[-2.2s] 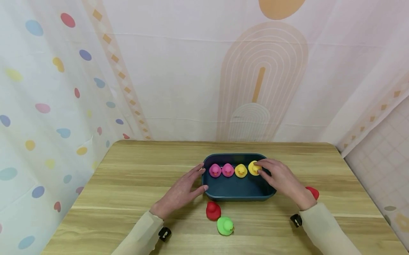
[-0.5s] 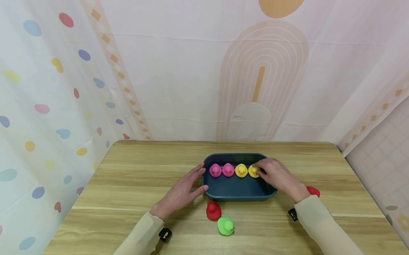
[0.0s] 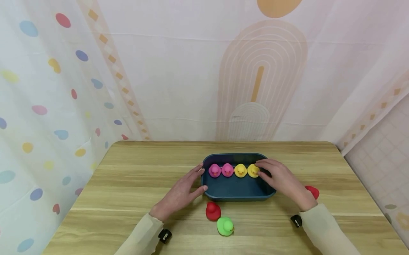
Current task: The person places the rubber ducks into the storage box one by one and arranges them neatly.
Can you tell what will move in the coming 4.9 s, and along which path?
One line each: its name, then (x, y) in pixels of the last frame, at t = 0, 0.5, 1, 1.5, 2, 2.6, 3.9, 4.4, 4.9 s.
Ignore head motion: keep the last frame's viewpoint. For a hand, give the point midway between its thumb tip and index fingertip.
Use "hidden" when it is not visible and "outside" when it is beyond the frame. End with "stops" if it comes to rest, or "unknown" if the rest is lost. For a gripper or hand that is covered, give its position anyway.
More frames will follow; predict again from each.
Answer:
green rubber duck: hidden hidden (293, 184) (293, 184) (293, 184) (293, 184) (291, 182) (285, 180) (276, 182)
right hand: (247, 169) (259, 169) (276, 168) (286, 171) (286, 176) (283, 181) (282, 178) (277, 177) (268, 179)

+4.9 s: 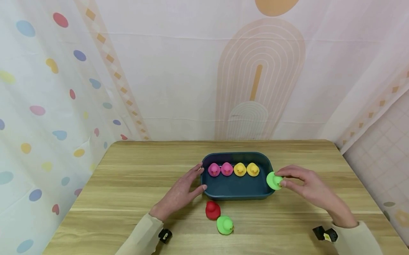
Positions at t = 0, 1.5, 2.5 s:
green rubber duck: (275, 181) (237, 182) hidden
right hand: (267, 178) (228, 180) unknown

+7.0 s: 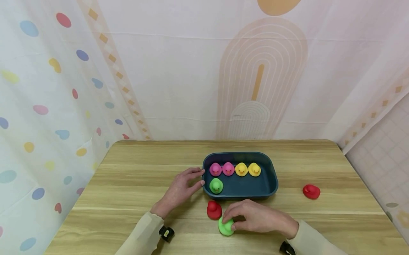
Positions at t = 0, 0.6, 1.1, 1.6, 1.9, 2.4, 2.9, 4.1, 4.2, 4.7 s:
green rubber duck: (226, 226) (226, 222) (227, 216) (228, 209) (229, 205) (230, 195) (231, 188) (231, 181) stops
right hand: (217, 225) (217, 222) (219, 216) (220, 209) (221, 204) (222, 194) (221, 187) (220, 179) stops

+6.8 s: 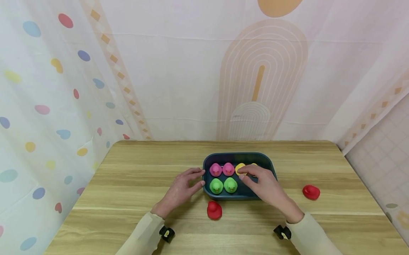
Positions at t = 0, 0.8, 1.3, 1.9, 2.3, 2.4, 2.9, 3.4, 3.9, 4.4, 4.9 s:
right hand: (229, 174) (254, 174) (271, 173) (289, 175) (297, 180) (297, 181) stops

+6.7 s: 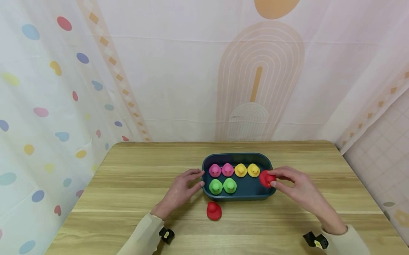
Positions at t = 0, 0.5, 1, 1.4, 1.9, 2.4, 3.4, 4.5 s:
red rubber duck: (268, 179) (259, 180) (254, 180) (251, 181) (247, 183) (245, 185) stops
right hand: (258, 178) (250, 178) (245, 178) (241, 179) (237, 181) (235, 183) (232, 183) (216, 202)

